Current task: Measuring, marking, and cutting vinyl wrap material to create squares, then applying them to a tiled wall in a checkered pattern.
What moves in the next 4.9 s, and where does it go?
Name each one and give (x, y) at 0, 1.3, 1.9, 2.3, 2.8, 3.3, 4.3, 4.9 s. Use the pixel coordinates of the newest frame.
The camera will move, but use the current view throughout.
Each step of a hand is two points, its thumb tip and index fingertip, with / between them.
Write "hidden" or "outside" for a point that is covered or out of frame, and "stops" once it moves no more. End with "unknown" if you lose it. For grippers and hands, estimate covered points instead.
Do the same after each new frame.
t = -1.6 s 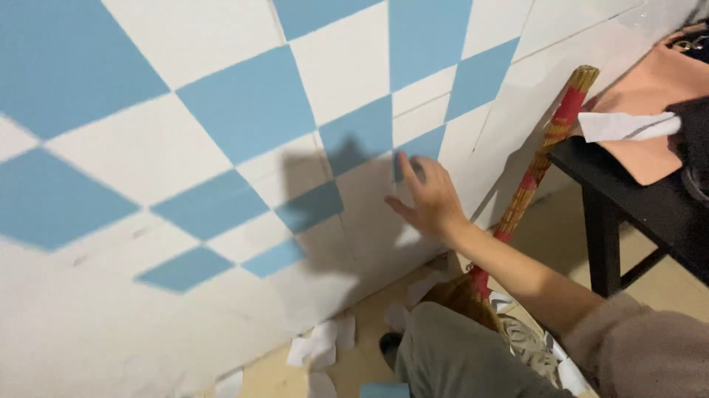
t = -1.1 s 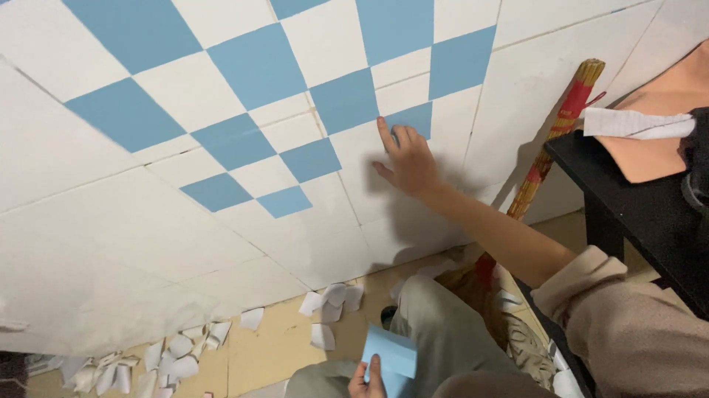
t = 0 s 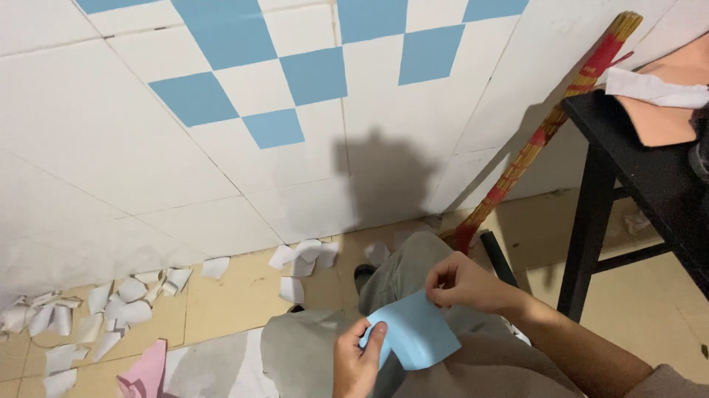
blue vinyl square: (414, 329) (488, 335) (484, 349) (476, 343) (474, 304) (468, 308) (483, 267) (405, 143)
blue vinyl square: (377, 349) (461, 293) stops
white backing paper: hidden hidden hidden hidden hidden hidden (498, 212) (475, 208)
left hand: (382, 323)/(382, 339) (460, 295)/(463, 307) (457, 301)/(459, 317) (458, 297)/(455, 312) (463, 296)/(466, 278) (458, 300)/(468, 295) (447, 294)/(445, 302) (374, 136)/(374, 136)
right hand: (429, 296)/(431, 308) (505, 293)/(509, 295) (478, 296)/(474, 308) (469, 299)/(467, 306) (470, 303)/(481, 318) (473, 302)/(478, 322) (517, 231)/(521, 237) (439, 130)/(433, 128)

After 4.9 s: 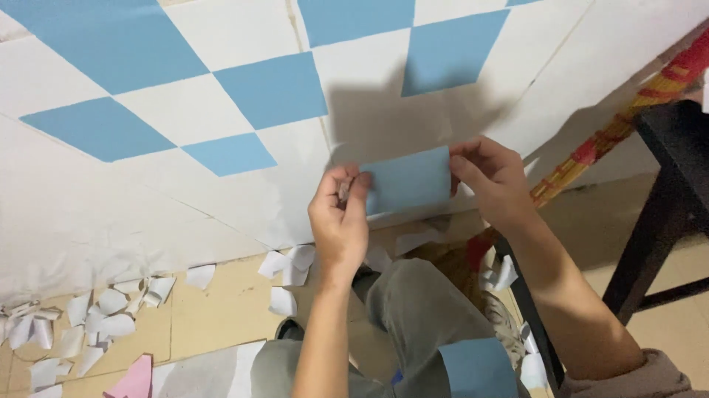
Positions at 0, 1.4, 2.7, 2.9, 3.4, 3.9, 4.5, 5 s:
blue vinyl square: (405, 181) (361, 120) (359, 122) (358, 122) (360, 119) (362, 119) (357, 124) (349, 128)
left hand: (362, 175)/(361, 175) (329, 126)/(329, 125) (329, 121)/(329, 128) (330, 119)/(328, 125) (327, 118)/(325, 127) (328, 116)/(324, 129) (352, 132)/(316, 142) (330, 154)/(314, 162)
right hand: (453, 160)/(444, 155) (407, 104)/(406, 108) (387, 105)/(416, 105) (388, 103)/(418, 106) (380, 121)/(413, 114) (384, 122)/(410, 116) (389, 126)/(410, 119) (370, 142)/(339, 121)

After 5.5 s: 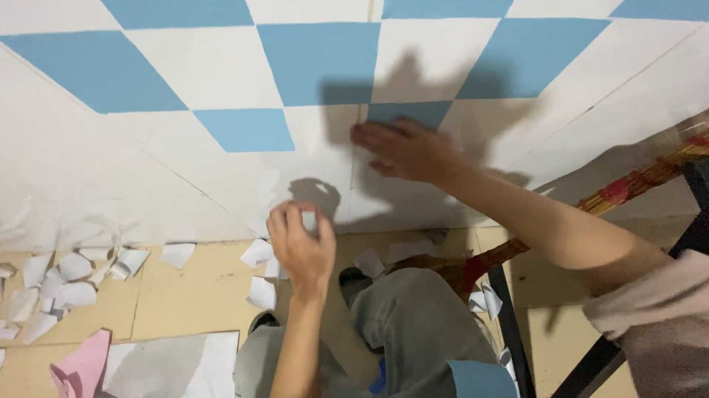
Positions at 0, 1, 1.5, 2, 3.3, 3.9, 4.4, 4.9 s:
blue vinyl square: (482, 379) outside outside outside hidden hidden outside outside
left hand: (319, 215)/(313, 215) outside/(434, 363) outside outside outside unknown
right hand: (372, 159)/(350, 133) (507, 343)/(487, 341) outside/(532, 377) unknown

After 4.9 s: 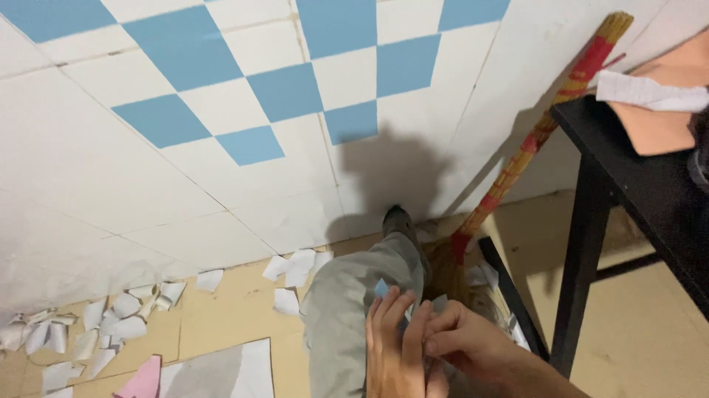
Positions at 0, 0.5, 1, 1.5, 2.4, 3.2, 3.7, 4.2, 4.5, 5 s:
blue vinyl square: (408, 310) (409, 337) (406, 301) (406, 309) (406, 326) (423, 335) (436, 315) (458, 291) (471, 236) (461, 162)
white backing paper: hidden hidden hidden (414, 307) (432, 333) (514, 250) (461, 309) hidden hidden hidden
left hand: (432, 361)/(429, 305) (428, 360)/(410, 322) (405, 340)/(406, 356) (408, 347)/(410, 358) (405, 351)/(391, 371) (387, 348)/(387, 360) (407, 324)/(410, 330) (423, 289)/(423, 297) (427, 234)/(444, 226) (436, 159)/(436, 156)
right hand: (423, 346)/(422, 355) (426, 350)/(441, 357) (419, 343)/(438, 353) (427, 346)/(432, 357) (437, 321)/(436, 330) (496, 283)/(505, 268) (464, 327)/(449, 274) (480, 296)/(479, 294) (505, 230)/(498, 230) (489, 155)/(488, 161)

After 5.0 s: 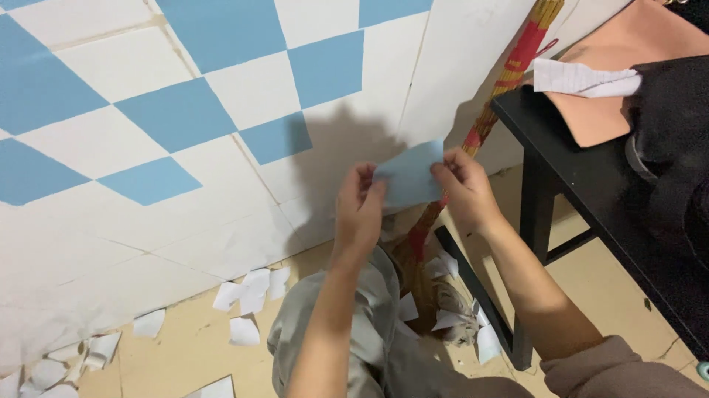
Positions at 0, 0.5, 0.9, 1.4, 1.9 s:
blue vinyl square: (409, 176) (392, 122) (398, 112) (395, 108) (389, 107)
left hand: (381, 178)/(381, 172) (362, 113)/(361, 114) (371, 105)/(369, 107) (371, 109)/(368, 108) (364, 106)/(366, 106)
right hand: (437, 164)/(436, 170) (416, 116)/(415, 125) (422, 106)/(422, 115) (421, 100)/(419, 113) (412, 96)/(413, 110)

